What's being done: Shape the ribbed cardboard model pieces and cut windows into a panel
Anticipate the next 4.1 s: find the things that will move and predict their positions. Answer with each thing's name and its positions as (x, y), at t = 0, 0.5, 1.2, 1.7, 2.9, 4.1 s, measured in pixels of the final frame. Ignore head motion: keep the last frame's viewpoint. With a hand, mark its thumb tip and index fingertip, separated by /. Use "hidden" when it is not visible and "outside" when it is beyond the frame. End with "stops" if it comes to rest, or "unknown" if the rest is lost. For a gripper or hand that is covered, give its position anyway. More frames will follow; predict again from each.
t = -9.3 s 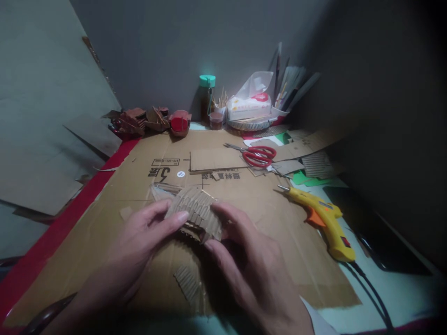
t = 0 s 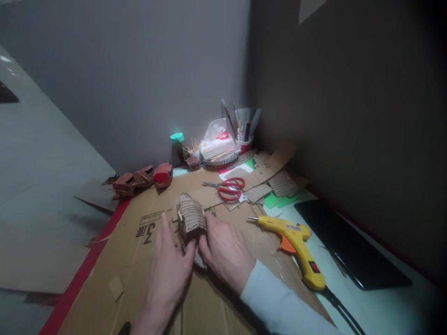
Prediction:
ribbed cardboard canopy with windows: (191, 219) (188, 221) (178, 229) (169, 236) (176, 236) (173, 253)
left hand: (191, 233)/(163, 214) (178, 239)/(169, 213) (162, 251)/(153, 215) (153, 246)/(152, 220) (157, 236)/(174, 226) (148, 233)/(160, 230)
right hand: (207, 236)/(204, 226) (207, 232)/(202, 226) (205, 241)/(198, 204) (205, 246)/(190, 210) (202, 229)/(188, 217) (194, 242)/(187, 221)

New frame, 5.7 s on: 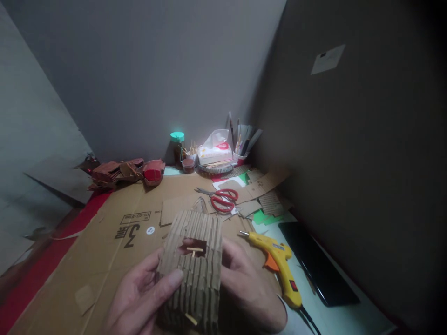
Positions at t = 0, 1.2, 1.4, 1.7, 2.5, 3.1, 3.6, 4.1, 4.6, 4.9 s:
ribbed cardboard canopy with windows: (192, 268) (189, 277) (186, 271) (187, 235) (185, 222) (192, 228) (194, 230) (195, 232) (189, 234) (189, 237)
cardboard boat hull: (200, 206) (200, 206) (200, 206) (200, 206) (200, 206) (200, 206) (200, 206) (188, 263) (185, 262) (186, 267)
left hand: (185, 264)/(190, 239) (184, 254)/(189, 233) (180, 249)/(181, 232) (175, 266)/(179, 253) (165, 224)/(162, 218) (187, 219)/(186, 214) (186, 222)/(188, 210) (192, 254)/(190, 220) (182, 240)/(188, 216) (182, 241)/(191, 219)
right hand: (194, 262)/(182, 248) (213, 246)/(192, 237) (211, 244)/(197, 233) (215, 225)/(202, 217) (209, 225)/(197, 214) (207, 246)/(202, 210) (209, 251)/(206, 214) (207, 252)/(207, 212) (205, 238)/(205, 221) (207, 234)/(206, 217)

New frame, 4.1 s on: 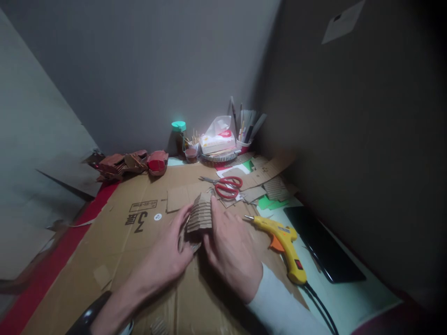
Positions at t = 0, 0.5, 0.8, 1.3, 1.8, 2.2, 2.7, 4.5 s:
ribbed cardboard canopy with windows: (200, 217) (195, 218) (195, 222) (194, 224) (191, 223) (191, 223) (189, 228) (180, 232)
cardboard boat hull: (193, 241) (190, 241) (191, 245) (192, 245) (191, 244) (191, 242) (187, 243) (183, 245)
left hand: (198, 236)/(195, 205) (188, 224)/(192, 202) (188, 225)/(196, 205) (189, 224)/(197, 207) (190, 221)/(191, 199) (185, 221)/(180, 198) (184, 252)/(181, 243) (167, 250)/(169, 260)
right hand: (212, 234)/(211, 198) (210, 221)/(209, 205) (211, 218)/(211, 201) (208, 221)/(205, 202) (207, 224)/(201, 206) (206, 223)/(200, 208) (202, 230)/(195, 211) (196, 233)/(190, 216)

